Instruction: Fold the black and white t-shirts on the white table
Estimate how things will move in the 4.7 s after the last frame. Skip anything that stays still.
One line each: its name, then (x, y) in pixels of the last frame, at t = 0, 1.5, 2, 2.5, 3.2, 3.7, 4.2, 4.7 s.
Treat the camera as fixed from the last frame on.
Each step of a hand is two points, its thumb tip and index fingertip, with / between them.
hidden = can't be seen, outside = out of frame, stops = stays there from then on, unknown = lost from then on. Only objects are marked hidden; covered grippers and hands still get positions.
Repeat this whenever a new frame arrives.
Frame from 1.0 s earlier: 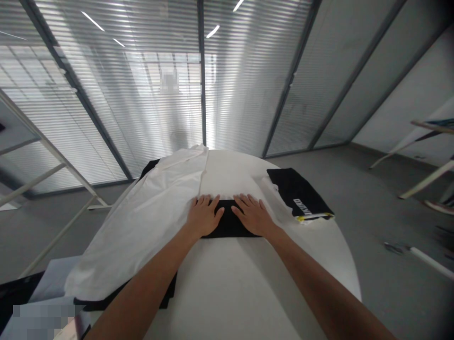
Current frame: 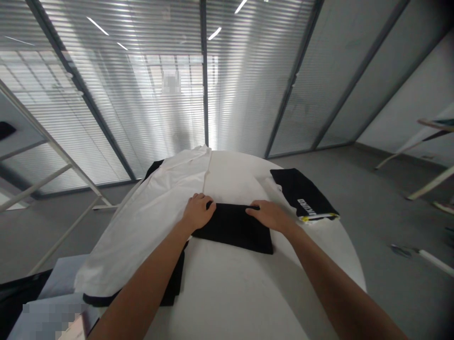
folded black t-shirt: (232, 226) (256, 245) (332, 178) (309, 195) stops
white t-shirt: (154, 217) (154, 217) (154, 217) (154, 217) (154, 217) (154, 217) (161, 210) (161, 213)
left hand: (214, 202)/(214, 204) (201, 200)/(206, 195) (202, 201)/(206, 197) (202, 201)/(207, 197) (207, 210)/(214, 208) (209, 210)/(215, 209) (143, 213)/(140, 216) (118, 231)/(115, 235)
right hand: (246, 209)/(249, 210) (248, 219)/(244, 216) (340, 153)/(327, 162) (308, 179)/(312, 170) (237, 205)/(235, 194) (235, 210)/(233, 199) stops

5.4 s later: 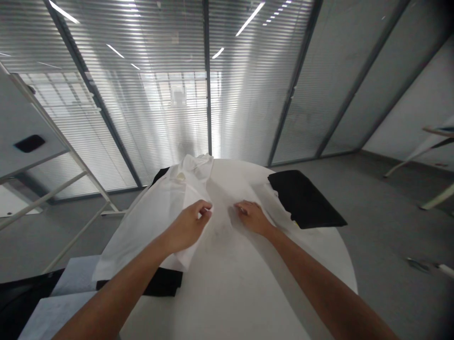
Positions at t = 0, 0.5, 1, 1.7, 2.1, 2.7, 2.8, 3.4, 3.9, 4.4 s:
white t-shirt: (162, 215) (187, 216) (200, 215) (202, 215) (207, 223) (209, 231) (209, 231) (215, 244) (212, 248) (210, 248)
left hand: (210, 211)/(213, 209) (265, 229)/(271, 232) (197, 237)/(196, 229) (204, 240)/(203, 247) (228, 259)/(226, 265) (191, 226)/(190, 228) (191, 224)/(190, 226) (200, 237)/(198, 242) (183, 222)/(188, 220) (181, 219)/(179, 224)
right hand: (239, 210)/(234, 207) (248, 203)/(241, 204) (264, 204)/(262, 206) (263, 210)/(260, 211) unknown

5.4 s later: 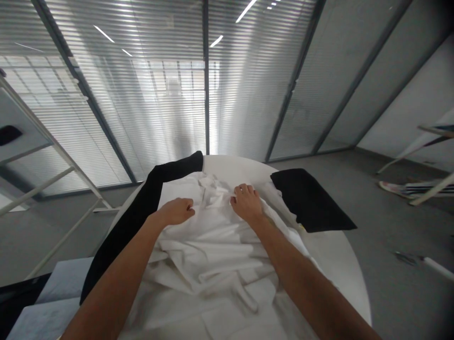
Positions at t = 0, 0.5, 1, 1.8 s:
right hand: (235, 197)/(236, 194) (269, 179)/(272, 179) (258, 189)/(262, 179) (289, 169)/(293, 163)

